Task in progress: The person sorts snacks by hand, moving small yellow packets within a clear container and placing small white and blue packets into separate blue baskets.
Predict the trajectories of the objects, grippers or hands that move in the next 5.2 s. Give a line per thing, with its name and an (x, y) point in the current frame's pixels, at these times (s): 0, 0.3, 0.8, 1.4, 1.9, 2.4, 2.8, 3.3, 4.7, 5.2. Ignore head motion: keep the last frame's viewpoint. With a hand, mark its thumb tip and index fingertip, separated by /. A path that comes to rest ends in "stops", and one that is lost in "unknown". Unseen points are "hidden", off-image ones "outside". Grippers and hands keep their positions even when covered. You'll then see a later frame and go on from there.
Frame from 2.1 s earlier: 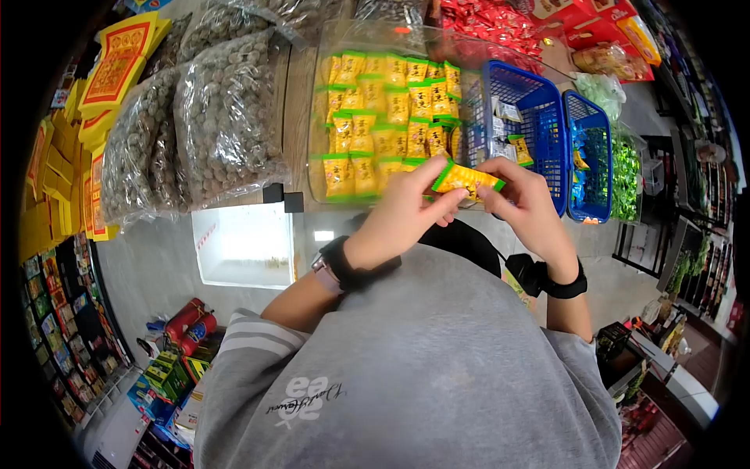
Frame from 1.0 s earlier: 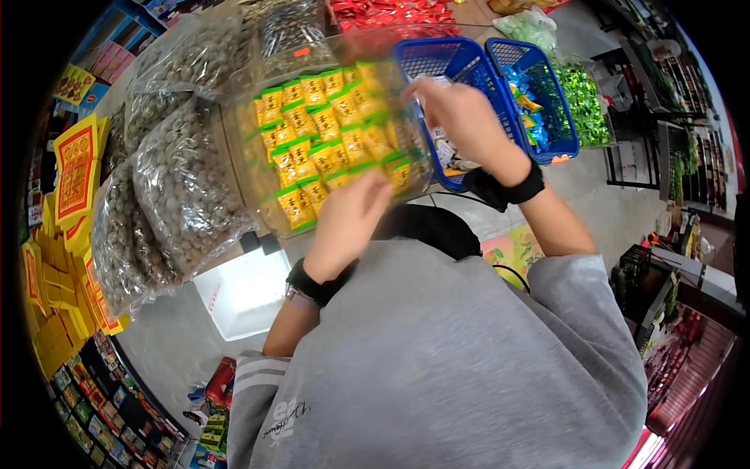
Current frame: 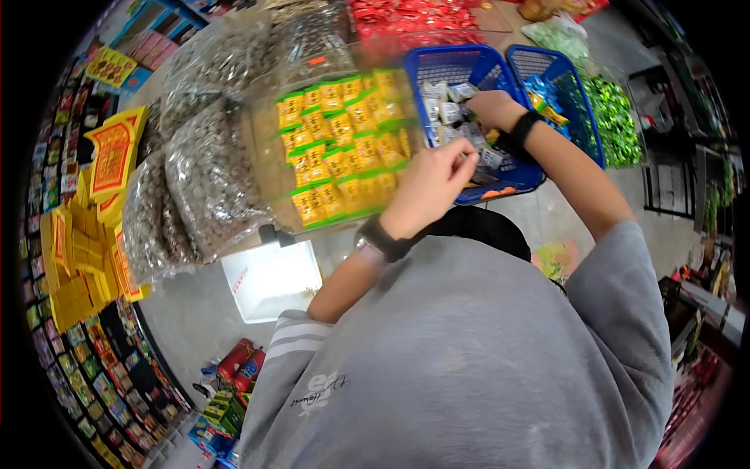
yellow snack packet with green ends: (470, 113) (469, 64) (328, 129) hidden hidden hidden hidden hidden hidden hidden
yellow snack packet with green ends: hidden hidden hidden hidden hidden hidden (431, 125) (364, 152) hidden hidden
left hand: (475, 156)/(468, 154) (423, 171)/(420, 172) (356, 188)/(338, 176) (372, 179)/(363, 163) (507, 200)/(505, 194) (484, 158)/(481, 161) (435, 144)/(425, 149) (316, 175)/(312, 176) (674, 425)/(649, 410) (696, 400)/(688, 394)
right hand: (484, 120)/(478, 112) (468, 70)/(466, 51) (329, 126)/(321, 109) (449, 56)/(442, 59) (467, 176)/(457, 167) (455, 164)/(446, 155) (447, 126)/(419, 112) (359, 154)/(354, 136) (601, 183)/(602, 185) (586, 158)/(586, 158)

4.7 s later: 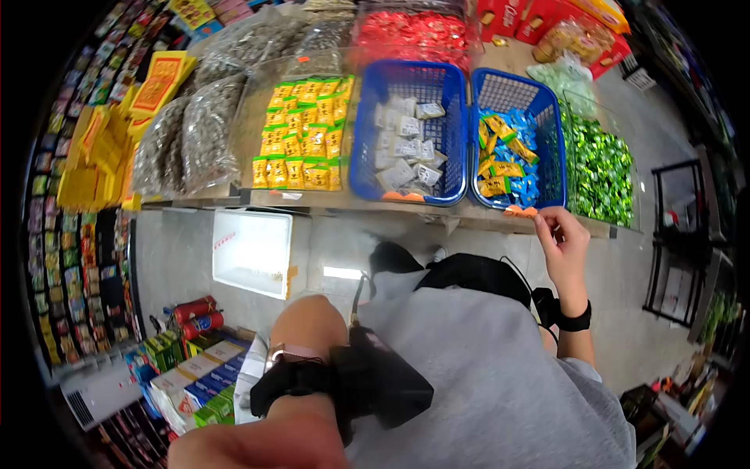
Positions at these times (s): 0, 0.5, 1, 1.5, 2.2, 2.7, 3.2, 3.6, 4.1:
right hand: (537, 214)/(540, 218) (529, 186)/(530, 188) (548, 203)/(549, 207) (534, 206)/(536, 206) (489, 296)/(490, 291) (434, 356)/(435, 353) (362, 422)/(345, 425) (449, 325)/(444, 315) (569, 211)/(568, 196)

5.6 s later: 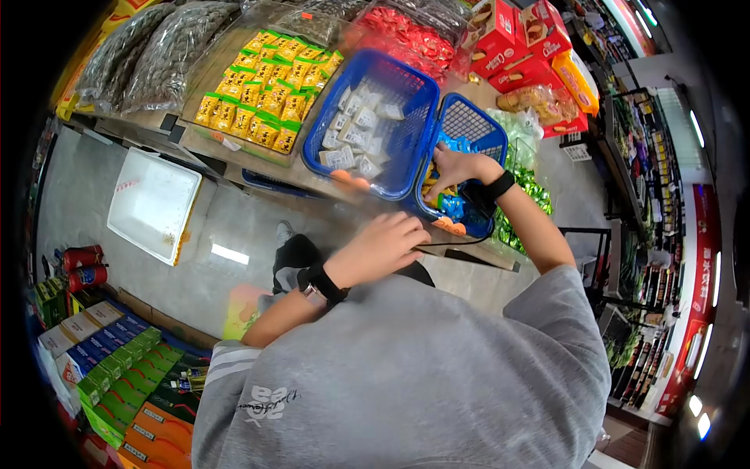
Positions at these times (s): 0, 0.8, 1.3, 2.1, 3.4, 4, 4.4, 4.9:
bunch of yellow snack packets: (439, 179) (475, 144) (372, 124) stops
yellow snack packet with green ends: hidden (443, 197) (443, 197) (430, 192) (264, 45) (235, 82) (226, 71) (228, 74)
left hand: (418, 254)/(424, 239) (432, 251)/(444, 238) (415, 247)/(427, 230) (402, 253)/(413, 237) (204, 66)/(211, 60) (176, 74)/(181, 68) (183, 80)/(188, 72) (254, 118)/(257, 108)
right hand: (433, 198)/(426, 149) (483, 154)/(485, 118) (428, 113)/(443, 75) (429, 206)/(423, 181) (260, 46)/(274, 55) (229, 79)/(239, 83) (231, 59)/(243, 73) (379, 128)/(383, 109)

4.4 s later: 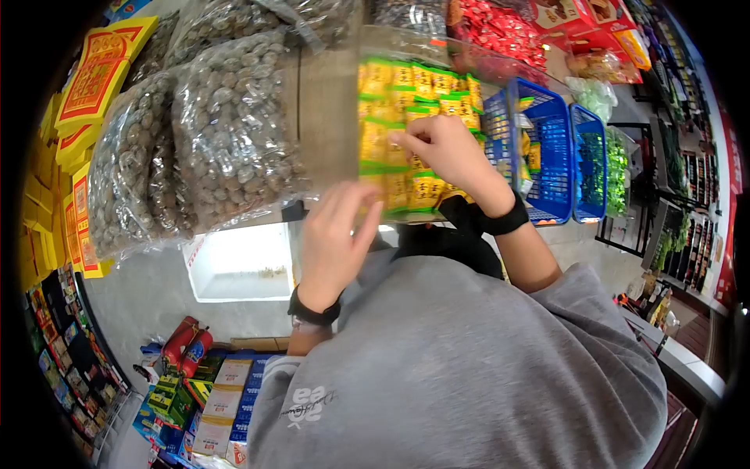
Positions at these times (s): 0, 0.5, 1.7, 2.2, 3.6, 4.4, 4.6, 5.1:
yellow snack packet with green ends: hidden (530, 144) (391, 70) (371, 74) (377, 86) hidden hidden hidden
yellow snack packet with green ends: hidden hidden hidden hidden (427, 179) (374, 75) (370, 79) hidden
left hand: (371, 198)/(371, 186) (503, 225)/(500, 214) (421, 230)/(421, 219) (397, 227)/(396, 218) (434, 194)/(424, 183) (331, 211)/(294, 188) (318, 234)/(295, 217) (448, 331)/(444, 324)
right hand: (396, 136)/(418, 147) (524, 149)/(520, 127) (386, 67)/(405, 60) (365, 66)/(386, 61) (444, 178)/(445, 163) (373, 64)/(382, 66) (396, 67)/(410, 64) (566, 394)/(580, 390)

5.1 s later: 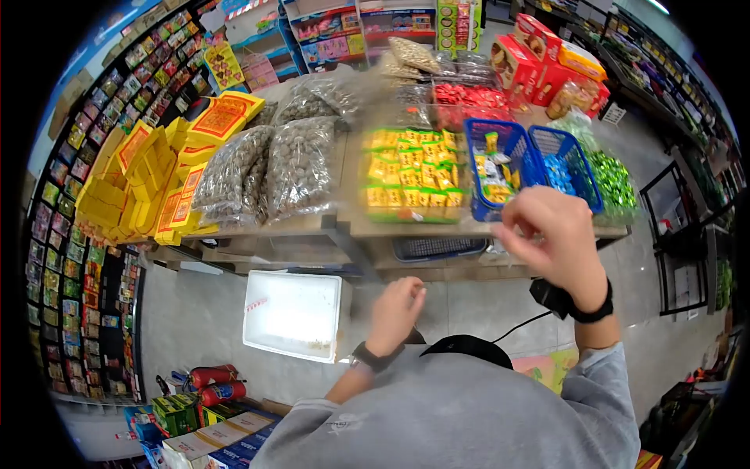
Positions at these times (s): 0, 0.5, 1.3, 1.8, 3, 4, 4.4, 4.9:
yellow snack packet with green ends: hidden hidden hidden hidden (488, 148) (389, 194) stops
left hand: (423, 289)/(419, 282) (485, 377)/(483, 371) (495, 375)/(495, 367) (472, 297)/(471, 290) (418, 188)/(417, 185) (399, 206)/(397, 201) (397, 207)/(395, 205) (471, 161)/(468, 149)
right hand: (494, 227)/(519, 226) outside outside (602, 382)/(640, 382) (488, 172)/(487, 162) (394, 193)/(390, 182) (394, 196)/(401, 187) (489, 145)/(491, 147)

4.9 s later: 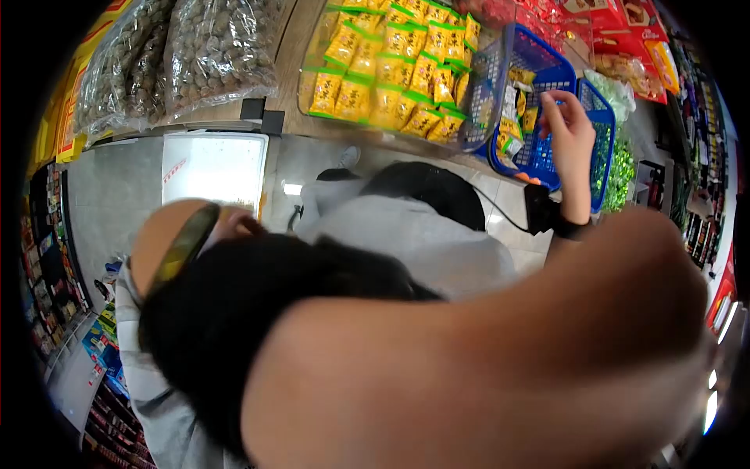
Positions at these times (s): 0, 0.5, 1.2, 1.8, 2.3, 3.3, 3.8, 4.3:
yellow snack packet with green ends: (523, 76) (523, 76) (525, 66) (498, 103) (428, 105) outside outside outside
left hand: (567, 351)/(581, 329) (580, 363)/(598, 357) (545, 360)/(563, 359) (488, 117)/(486, 126) (426, 116)/(399, 119) (387, 79)/(384, 72) (385, 88)/(380, 86) (386, 90)/(383, 84)
right hand: (542, 95)/(541, 95) (548, 86)/(549, 85) (524, 68)/(533, 59) (518, 88)/(464, 89) (429, 103)/(425, 96) outside (348, 64)/(356, 17) (350, 36)/(350, 15)

